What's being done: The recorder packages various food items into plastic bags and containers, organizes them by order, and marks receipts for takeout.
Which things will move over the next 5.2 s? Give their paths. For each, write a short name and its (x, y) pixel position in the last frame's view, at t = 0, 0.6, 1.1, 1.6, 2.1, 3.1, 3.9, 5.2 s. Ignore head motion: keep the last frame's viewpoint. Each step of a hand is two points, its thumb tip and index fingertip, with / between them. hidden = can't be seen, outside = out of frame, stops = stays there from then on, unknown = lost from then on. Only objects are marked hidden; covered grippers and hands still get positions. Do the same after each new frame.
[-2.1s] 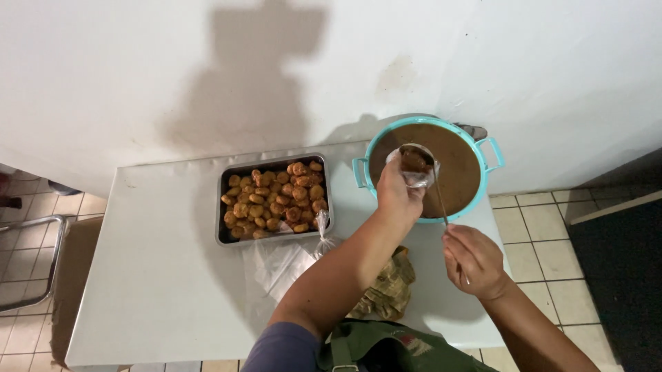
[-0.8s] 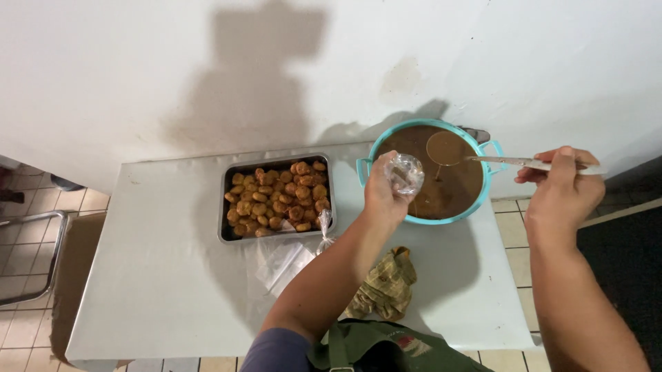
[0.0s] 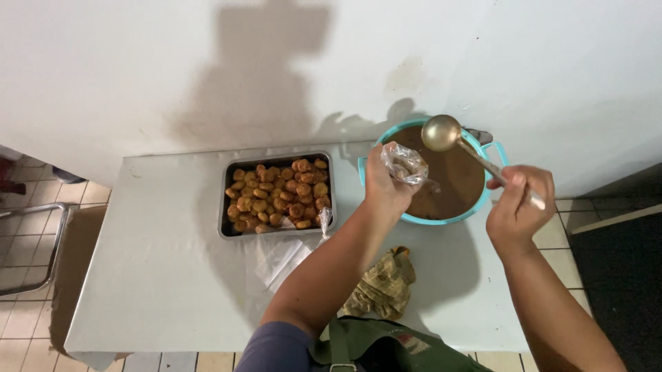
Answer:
metal ladle: (476, 156) (477, 170) (499, 154) (455, 179) (472, 196) (485, 212) stops
clear plastic bag: (405, 166) (399, 167) (420, 173) (415, 170) (400, 186) (371, 266) (346, 264) (369, 313)
left hand: (378, 149)/(396, 145) (372, 150)/(393, 147) (394, 147)/(413, 148) (383, 142)/(408, 140) (371, 158)/(394, 161) (356, 254)/(350, 240) (344, 231)/(333, 210) (360, 282)/(367, 281)
right hand: (510, 178)/(502, 178) (521, 159)/(509, 165) (568, 146)/(555, 153) (473, 245)/(477, 238) (485, 205)/(485, 204) (390, 249)/(396, 251) (358, 235)/(350, 229) (391, 250)/(389, 246)

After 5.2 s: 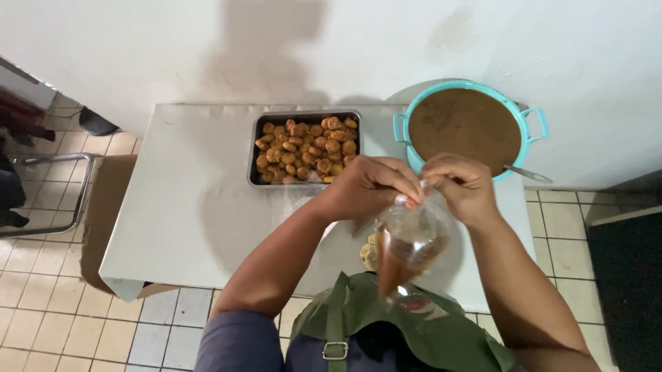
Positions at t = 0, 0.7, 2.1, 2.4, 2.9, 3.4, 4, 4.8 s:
clear plastic bag: (407, 240) (394, 220) (373, 216) (374, 218) (374, 218) hidden hidden hidden
clear plastic bag: hidden hidden (315, 178) (369, 178) (394, 214) (412, 170) (412, 187) (397, 189)
left hand: (407, 202)/(416, 198) (391, 209)/(376, 190) (316, 194)/(314, 196) (342, 207)/(338, 203) (390, 196)/(389, 197) (404, 180)/(400, 181) (406, 198)/(404, 178) (390, 180)/(391, 164)
right hand: (432, 184)/(431, 180) (396, 217)/(399, 210) (387, 179)/(385, 169) (388, 186)/(380, 184) (409, 202)/(404, 202) (409, 192)/(418, 179) (428, 189)/(432, 173) (504, 180)/(528, 184)

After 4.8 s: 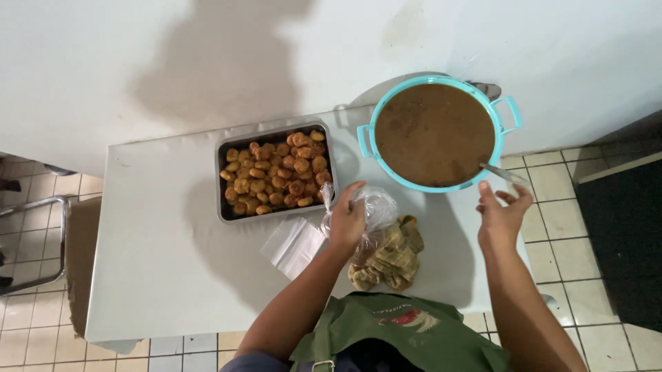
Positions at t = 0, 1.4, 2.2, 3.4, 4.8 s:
metal ladle: (499, 173) (489, 148) (498, 150) (502, 149) (505, 158)
clear plastic bag: (374, 212) (388, 218) (387, 219) (431, 147) (403, 137)
left hand: (365, 204)/(365, 185) (377, 201)/(383, 202) (376, 201)/(385, 202) (413, 127)/(420, 127) (380, 123)/(391, 121)
right hand: (484, 185)/(510, 183) (525, 140)/(507, 147) (530, 153)/(519, 153) (567, 160)/(545, 163) (556, 153)/(539, 157)

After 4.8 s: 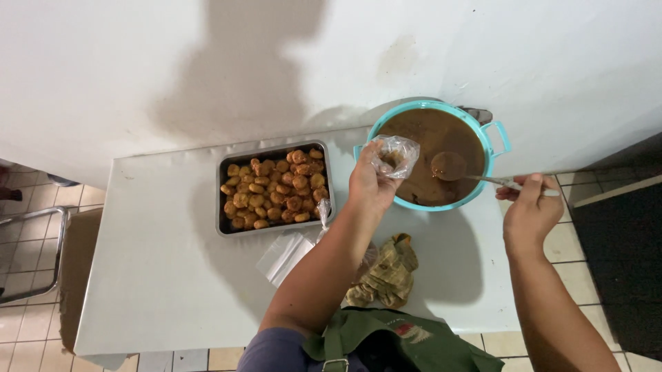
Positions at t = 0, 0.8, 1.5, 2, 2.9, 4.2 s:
metal ladle: (488, 180) (493, 157) (473, 181) (476, 201) stops
clear plastic bag: (394, 158) (428, 156) (398, 220) (405, 269) (358, 271) (343, 296)
left hand: (372, 145)/(383, 143) (402, 135)/(418, 128) (391, 198)/(398, 197) (408, 252)/(405, 239) (382, 251)/(379, 216) (339, 266)/(344, 263)
right hand: (536, 176)/(521, 180) (559, 170)/(545, 173) (498, 181)/(493, 185) (416, 253)/(414, 248) (365, 235)/(360, 228) (357, 260)/(350, 257)

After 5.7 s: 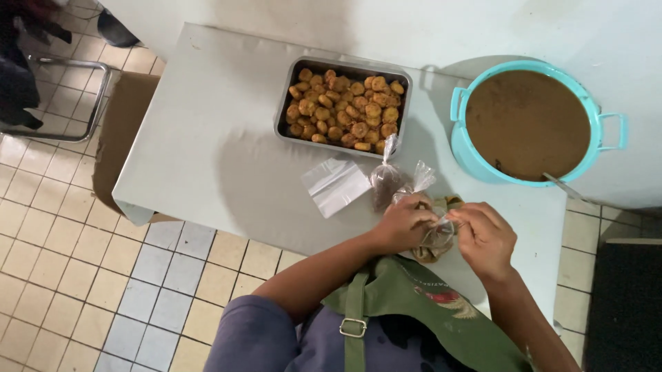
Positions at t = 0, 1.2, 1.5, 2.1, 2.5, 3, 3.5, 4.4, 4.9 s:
clear plastic bag: (435, 234) (453, 183) stops
clear plastic bag: hidden (362, 174) (372, 180) (452, 155) (413, 170) (522, 148) (461, 186) (436, 189) (419, 170)
stack of flat clear plastic bags: (335, 186) (337, 178) (346, 183) (349, 189) (326, 185) stops
left hand: (434, 229)/(437, 222) (363, 192)/(363, 188) (347, 193)/(360, 170) (352, 181)/(337, 149) (408, 180)/(402, 183) (301, 189)/(291, 182) (415, 210)/(410, 200) (411, 165)/(390, 150) (434, 196)/(428, 188)
right hand: (459, 214)/(453, 210) (378, 190)/(373, 174) (393, 173)/(378, 150) (504, 146)/(514, 163) (416, 197)/(440, 201) (564, 155)/(566, 158) (506, 168)/(500, 167) (465, 179)/(477, 182) (431, 201)/(436, 198)

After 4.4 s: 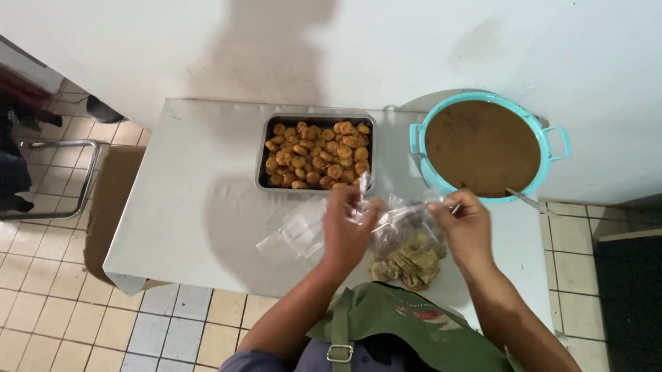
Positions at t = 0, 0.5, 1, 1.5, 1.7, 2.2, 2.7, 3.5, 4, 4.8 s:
metal ladle: (524, 198) (524, 198) (524, 198) (524, 198) (524, 198) (524, 198) (503, 162) (518, 168) (530, 173) (530, 171)
clear plastic bag: (405, 220) (388, 205) (408, 220) (405, 221) (413, 223) (402, 218) (409, 240) (409, 236) (405, 238) (403, 236)
left hand: (377, 202)/(357, 191) (405, 227)/(398, 220) (384, 210)/(383, 209) (395, 222)/(394, 204) (402, 226)/(402, 207) (390, 205)/(400, 196) (399, 225)/(401, 226) (398, 221)/(405, 221) (391, 221)/(400, 222) (389, 220)/(396, 220)
right hand: (431, 207)/(442, 208) (405, 231)/(408, 228) (435, 201)/(426, 205) (415, 239)/(413, 212) (432, 226)/(428, 200) (498, 213)/(519, 217) (515, 163)/(514, 158) (540, 161)/(524, 165) (573, 169)/(557, 171) (555, 167)/(542, 169)

